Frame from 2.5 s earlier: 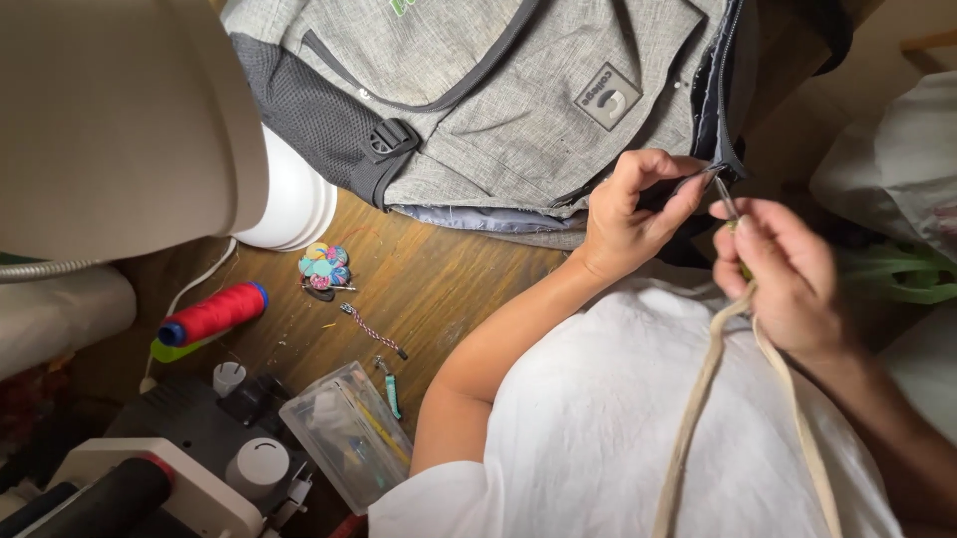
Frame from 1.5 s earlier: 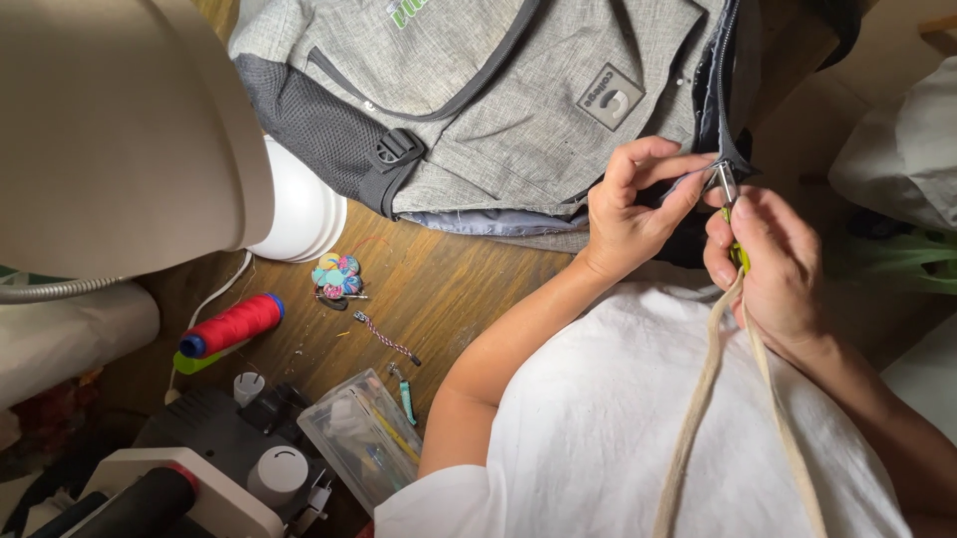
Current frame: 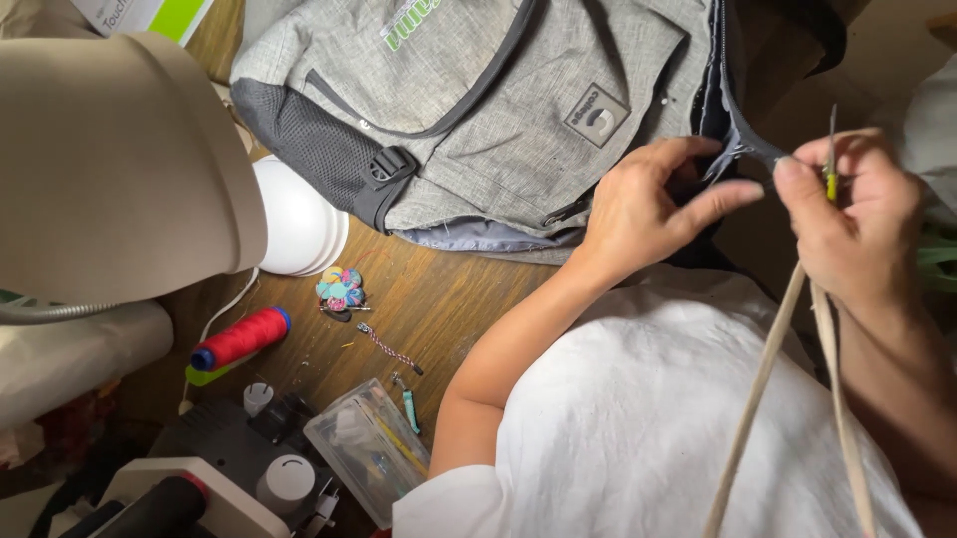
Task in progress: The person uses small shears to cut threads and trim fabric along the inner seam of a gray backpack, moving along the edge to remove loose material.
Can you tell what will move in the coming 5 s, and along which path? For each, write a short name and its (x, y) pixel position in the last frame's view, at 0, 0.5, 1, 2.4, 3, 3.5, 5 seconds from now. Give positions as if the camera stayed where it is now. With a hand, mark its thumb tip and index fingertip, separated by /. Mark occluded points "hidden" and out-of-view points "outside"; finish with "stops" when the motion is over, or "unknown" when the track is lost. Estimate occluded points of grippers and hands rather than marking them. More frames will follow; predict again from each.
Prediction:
yellow thread snips on a cord: (831, 167) (765, 202) (738, 199) (745, 203) (744, 203) (736, 198) (763, 138)
left hand: (744, 196)/(719, 153) (717, 168)/(716, 146) (706, 166)/(708, 147) (710, 164)/(711, 144) (709, 163)/(711, 145) (707, 164)/(709, 143) (683, 169)/(680, 140)
right hand: (792, 160)/(803, 172) (773, 205)/(740, 212) (750, 178)/(711, 207) (757, 179)/(718, 211) (754, 174)/(716, 208) (739, 163)/(726, 207) (725, 175)/(710, 154)

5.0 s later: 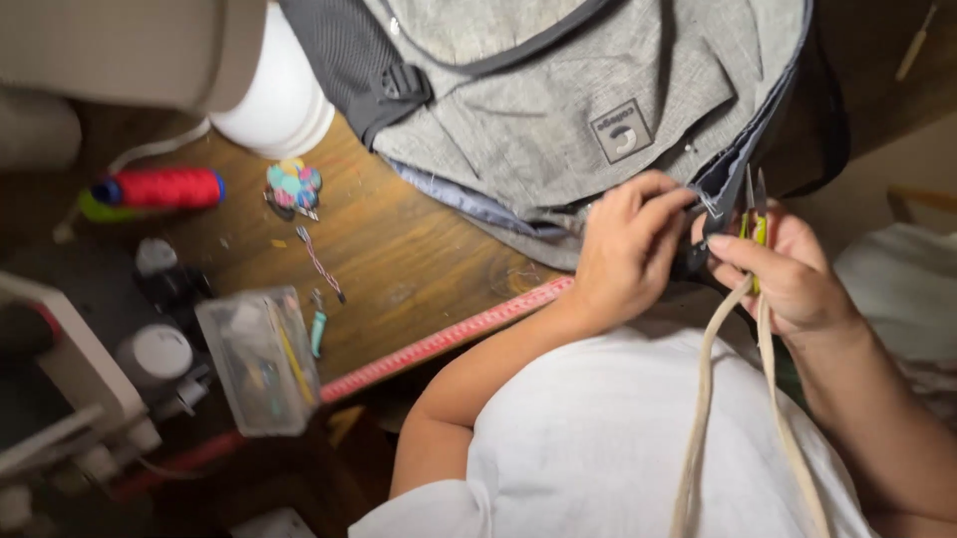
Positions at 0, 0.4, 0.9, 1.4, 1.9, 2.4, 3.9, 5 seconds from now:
gray backpack: (546, 67) (577, 100) (576, 103) (600, 115) (609, 122) (620, 124) (616, 125) (563, 72)
yellow thread snips on a cord: (755, 224) (751, 221) (768, 218) hidden hidden hidden hidden (849, 252)
left hand: (681, 221)/(691, 193) (670, 238)/(673, 218) (704, 220)/(665, 187) (735, 225)/(682, 175) (725, 230)/(677, 159) (730, 233)/(678, 160) (746, 268)/(678, 157) (753, 208)/(742, 207)
right hand: (708, 242)/(705, 218) (690, 235)/(700, 214) (707, 238)/(738, 224) (746, 162)/(808, 158) (752, 156)/(796, 163) (756, 161)/(808, 160) (776, 152)/(844, 143) (828, 252)/(792, 245)

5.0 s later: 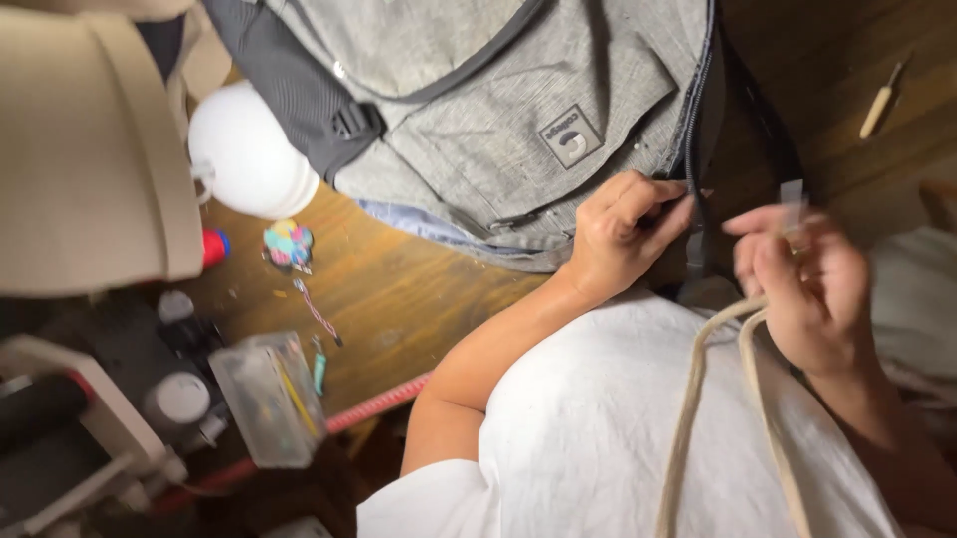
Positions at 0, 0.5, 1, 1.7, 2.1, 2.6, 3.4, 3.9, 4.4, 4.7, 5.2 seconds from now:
yellow thread snips on a cord: (791, 232) (760, 217) (734, 227) (697, 242) (691, 242) (689, 245) (689, 241) (688, 239) (700, 234) (703, 241) (694, 222)
left hand: (689, 198)/(677, 198) (683, 204)/(675, 159) (701, 201)/(680, 167) (675, 203)/(677, 175) stops
right hand: (766, 235)/(737, 231) (722, 216)/(736, 215) (899, 182)/(918, 137) (714, 214)/(681, 250) (705, 208)/(666, 243) (702, 210)/(669, 242) (703, 206)/(674, 246) (698, 198)/(679, 246) (708, 198)/(679, 236) (713, 208)/(681, 244) (703, 179)/(680, 223)

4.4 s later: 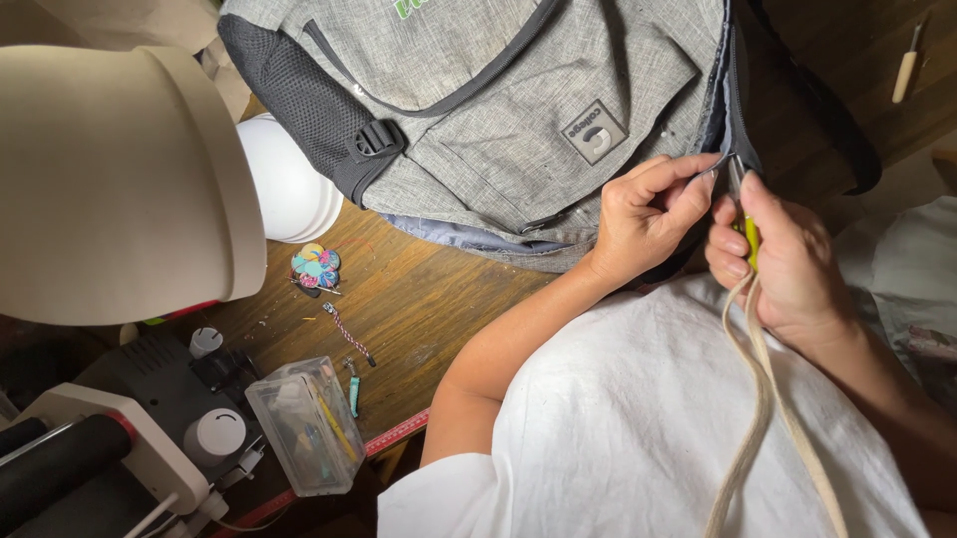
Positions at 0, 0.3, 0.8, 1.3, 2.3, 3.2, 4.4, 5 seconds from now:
gray backpack: (495, 87) (492, 89) (490, 87) (490, 89) (485, 81) (493, 53) (497, 60) (495, 61)
yellow thread snips on a cord: (746, 214) (750, 220) (740, 201) (744, 196) (838, 182) (847, 140) (767, 173) (768, 168)
left hand: (708, 178)/(717, 159) (710, 177)/(714, 150) (713, 181)/(717, 155) (714, 183)/(720, 156) (742, 149)/(744, 126) (770, 126)/(752, 74) (726, 139)/(745, 74) (725, 139)/(748, 73)
right hand: (752, 176)/(724, 218) (758, 185)/(727, 226) (746, 156)/(725, 204) (750, 149)/(727, 198) (795, 187)/(813, 180) (798, 135)/(804, 145) (781, 142)/(741, 179) (787, 131)/(745, 170)

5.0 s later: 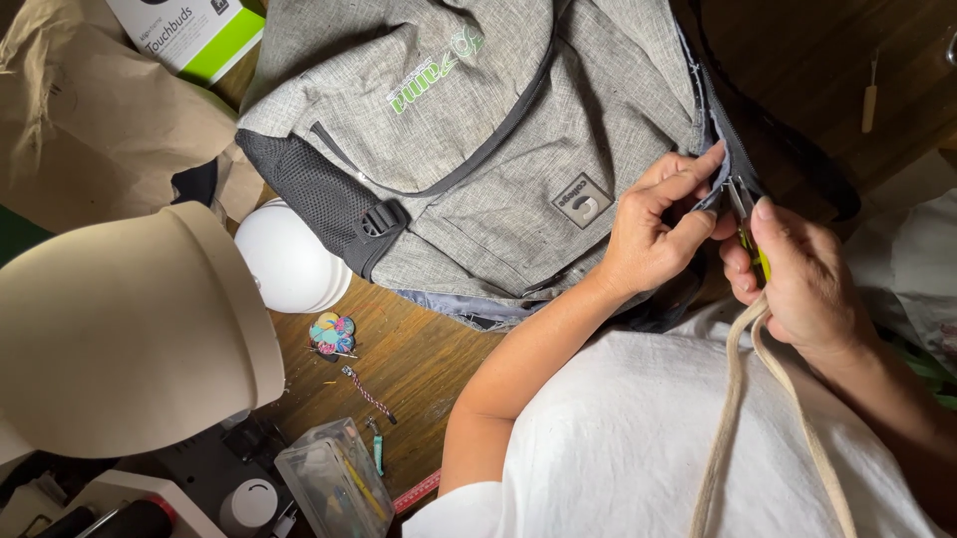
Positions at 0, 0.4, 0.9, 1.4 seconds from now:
right hand: (762, 201)/(729, 234) (743, 194)/(719, 230) stops

